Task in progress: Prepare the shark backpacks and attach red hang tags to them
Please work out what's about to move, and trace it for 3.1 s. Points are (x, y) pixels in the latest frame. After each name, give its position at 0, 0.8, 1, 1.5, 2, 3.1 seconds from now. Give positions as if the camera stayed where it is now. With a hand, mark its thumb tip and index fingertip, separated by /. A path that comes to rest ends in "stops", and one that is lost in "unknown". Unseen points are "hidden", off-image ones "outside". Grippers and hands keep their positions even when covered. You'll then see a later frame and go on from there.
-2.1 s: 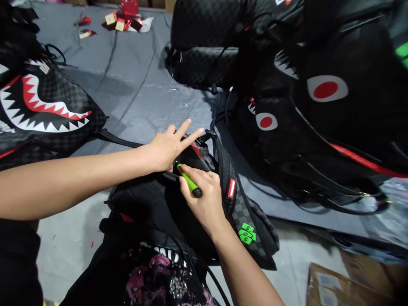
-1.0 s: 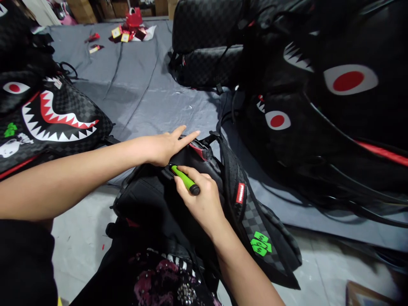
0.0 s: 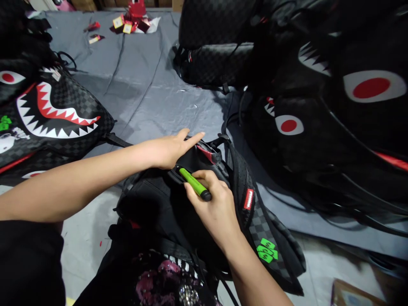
black checkered shark backpack: (207, 217) (201, 215) stops

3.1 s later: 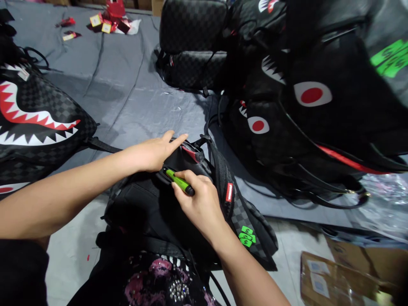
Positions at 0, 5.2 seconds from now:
black checkered shark backpack: (188, 212) (165, 222)
left hand: (160, 161)/(188, 133) (113, 180)/(125, 147)
right hand: (173, 182)/(170, 177) (200, 159)/(193, 156)

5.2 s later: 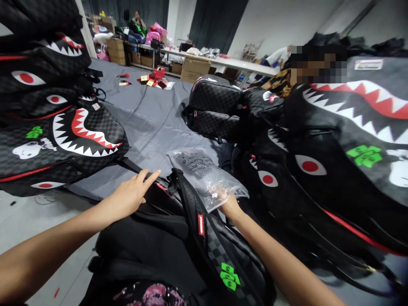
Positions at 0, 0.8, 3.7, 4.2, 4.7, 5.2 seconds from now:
black checkered shark backpack: (182, 251) (185, 258) hidden hidden hidden outside
green and black pen-shaped tool: hidden (202, 210) hidden hidden hidden (245, 190)
left hand: (140, 196)/(158, 171) (159, 200)/(181, 172) (110, 161)/(101, 143) (98, 170)/(85, 146) (95, 162)/(86, 146) (145, 181)/(151, 168)
right hand: (214, 196)/(206, 191) (192, 209)/(186, 205) unknown

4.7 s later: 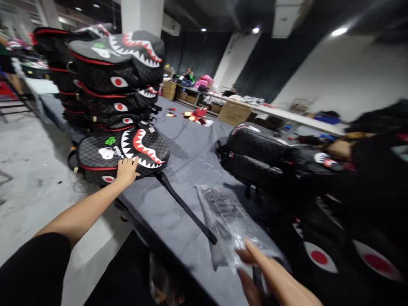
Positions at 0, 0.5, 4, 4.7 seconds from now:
green and black pen-shaped tool: hidden (289, 262) (204, 134) (203, 131)
left hand: (140, 171)/(140, 157) (175, 203)/(184, 193) (181, 117)/(178, 116) (173, 120)/(168, 117)
right hand: (241, 272)/(236, 241) (257, 227)/(260, 222) (194, 132)/(195, 131) (194, 131)/(195, 131)

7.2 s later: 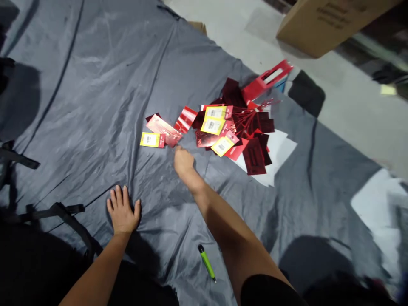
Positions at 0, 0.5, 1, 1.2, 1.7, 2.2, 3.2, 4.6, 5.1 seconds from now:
dark red and bright red hang tag set: (171, 128) (177, 129) (176, 124) (210, 116) hidden hidden hidden hidden hidden
red hang tag set with yellow label: (152, 138) (152, 138) (169, 140) hidden hidden hidden hidden hidden hidden
bunch of red hang tags: (233, 129) (233, 129) (233, 129) (231, 133) (228, 143) (214, 293) outside (229, 229) (229, 229)
red tape dispenser: (268, 82) (268, 82) (268, 82) (268, 82) (268, 82) (268, 82) (268, 82) (268, 81) (270, 104)
right hand: (181, 152)/(179, 152) (181, 153)/(186, 147) (196, 136)/(195, 136) (241, 113)/(243, 110) (249, 154)/(246, 155) outside outside (261, 102)/(272, 84) unknown

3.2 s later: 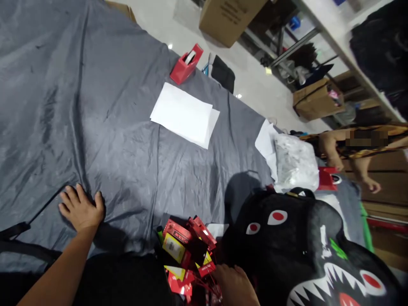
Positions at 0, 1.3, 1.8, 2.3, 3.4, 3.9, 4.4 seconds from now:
bunch of red hang tags: (189, 259) (180, 185) (180, 185) (180, 185) (180, 185) hidden hidden
red tape dispenser: (186, 65) (186, 61) (191, 81) (196, 101) (195, 127) hidden hidden
left hand: (99, 193)/(77, 184) (136, 154)/(122, 139) (137, 157)/(125, 145) (134, 155)/(121, 144) (116, 168)/(102, 156) (122, 208)/(99, 204) (114, 202)/(91, 198)
right hand: (223, 278)/(212, 272) (183, 79)/(187, 63) unknown

